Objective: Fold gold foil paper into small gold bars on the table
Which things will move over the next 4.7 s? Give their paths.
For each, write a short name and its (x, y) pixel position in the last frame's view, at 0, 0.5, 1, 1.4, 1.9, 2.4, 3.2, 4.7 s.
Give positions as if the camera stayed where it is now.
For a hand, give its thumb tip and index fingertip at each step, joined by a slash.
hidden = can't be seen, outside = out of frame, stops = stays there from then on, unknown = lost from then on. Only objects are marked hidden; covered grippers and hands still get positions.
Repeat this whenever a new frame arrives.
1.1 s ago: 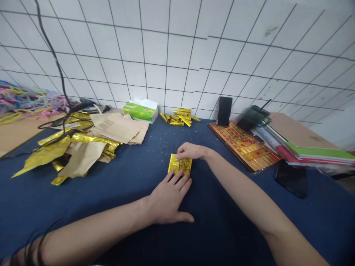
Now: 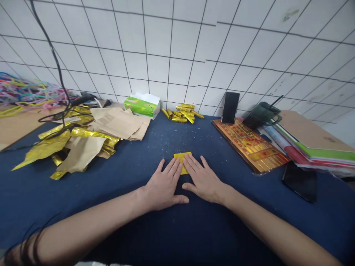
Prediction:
right hand: (182, 187)/(181, 161) (184, 184)/(184, 160) (183, 185)/(184, 160) (185, 181)/(185, 157) (180, 178)/(181, 155) (185, 178)/(185, 156) (184, 179)/(185, 156) (184, 178)/(181, 157)

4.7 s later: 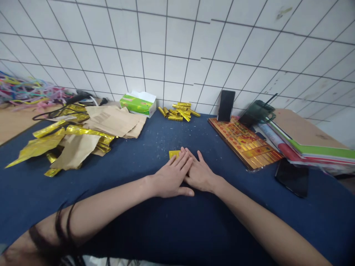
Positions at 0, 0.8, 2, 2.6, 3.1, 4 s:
folded gold foil paper: (177, 157) (180, 159) (173, 160) (168, 160) (174, 160) (173, 159)
left hand: (195, 196)/(193, 159) (179, 193)/(179, 161) (179, 194)/(177, 172) (178, 198)/(176, 174) (175, 189)/(177, 173) (168, 168)/(170, 168)
right hand: (178, 175)/(176, 154) (186, 154)/(188, 149) (172, 150)/(172, 150) (169, 175)/(163, 156) (182, 164)/(177, 164) (177, 169)/(176, 172)

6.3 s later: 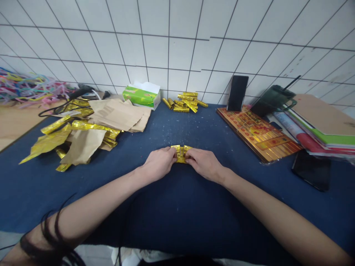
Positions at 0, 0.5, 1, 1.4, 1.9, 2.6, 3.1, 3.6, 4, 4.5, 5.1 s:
left hand: (174, 158)/(174, 158) (173, 158)/(173, 157) (171, 158)/(172, 158) (170, 157)/(171, 156) (186, 181)/(184, 161) (187, 185)/(188, 159) (189, 196)/(187, 160) (189, 196)/(187, 160) (189, 196)/(187, 161) (185, 176)/(187, 162) (180, 166)/(187, 160)
right hand: (187, 160)/(187, 161) (187, 160)/(193, 160) (187, 159)/(192, 160) (187, 159)/(192, 159) (187, 159)/(191, 156) (185, 172)/(183, 154) unknown

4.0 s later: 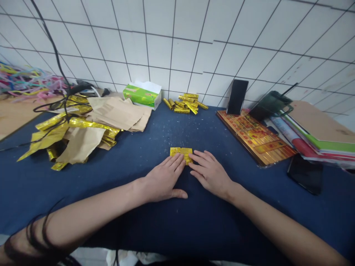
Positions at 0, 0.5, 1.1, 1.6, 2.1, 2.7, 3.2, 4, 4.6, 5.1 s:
left hand: (188, 198)/(186, 162) (184, 177)/(187, 164) (180, 167)/(187, 162) (176, 163)/(177, 164) (187, 186)/(189, 167) (184, 207)/(190, 166) (183, 198)/(189, 162) (182, 173)/(190, 165) (183, 183)/(190, 171) (184, 185)/(191, 169)
right hand: (193, 171)/(188, 166) (190, 165)/(189, 166) (189, 162)/(188, 163) (192, 160)/(189, 162) (194, 159)/(189, 157) (195, 160)/(189, 156) (195, 161)/(189, 155) (189, 159)/(189, 156) (192, 152)/(190, 153) (199, 154)/(189, 151)

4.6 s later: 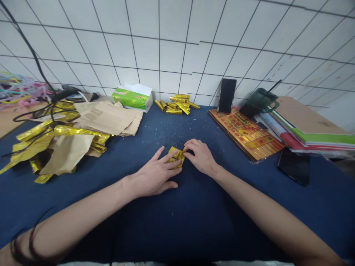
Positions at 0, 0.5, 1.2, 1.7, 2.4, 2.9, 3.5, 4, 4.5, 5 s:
left hand: (177, 185)/(184, 172) (178, 187)/(185, 170) (180, 187)/(182, 171) (180, 191)/(180, 174) (179, 185)/(177, 177) (174, 174)/(174, 172) (167, 162)/(172, 162) (171, 164)/(174, 163) (172, 165)/(175, 163) (170, 158)/(173, 160)
right hand: (185, 153)/(184, 153) (192, 155)/(182, 152) (187, 161)/(184, 154) (189, 164)/(182, 160) (189, 160)/(183, 155) (189, 166)/(182, 164) (187, 161)/(181, 161) (186, 159)/(181, 161) (183, 160)/(178, 160) (183, 157)/(179, 159)

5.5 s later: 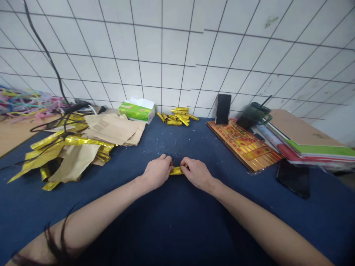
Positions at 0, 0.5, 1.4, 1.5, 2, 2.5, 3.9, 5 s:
folded gold foil paper: (176, 171) (176, 175) (174, 180) (174, 181) (175, 179) (180, 172) (175, 177) (177, 166)
left hand: (171, 166)/(170, 167) (173, 169)/(176, 170) (174, 175)/(176, 179) (174, 177)/(177, 180) (180, 175)/(178, 179) (176, 173)/(176, 178) (173, 173)/(174, 178) (178, 162)/(174, 166)
right hand: (183, 166)/(182, 168) (182, 167)/(181, 170) (183, 170)/(182, 174) (183, 170)/(182, 174) (185, 170)/(182, 174) (183, 170)/(181, 166) (180, 176)/(177, 179) (185, 167)/(182, 173)

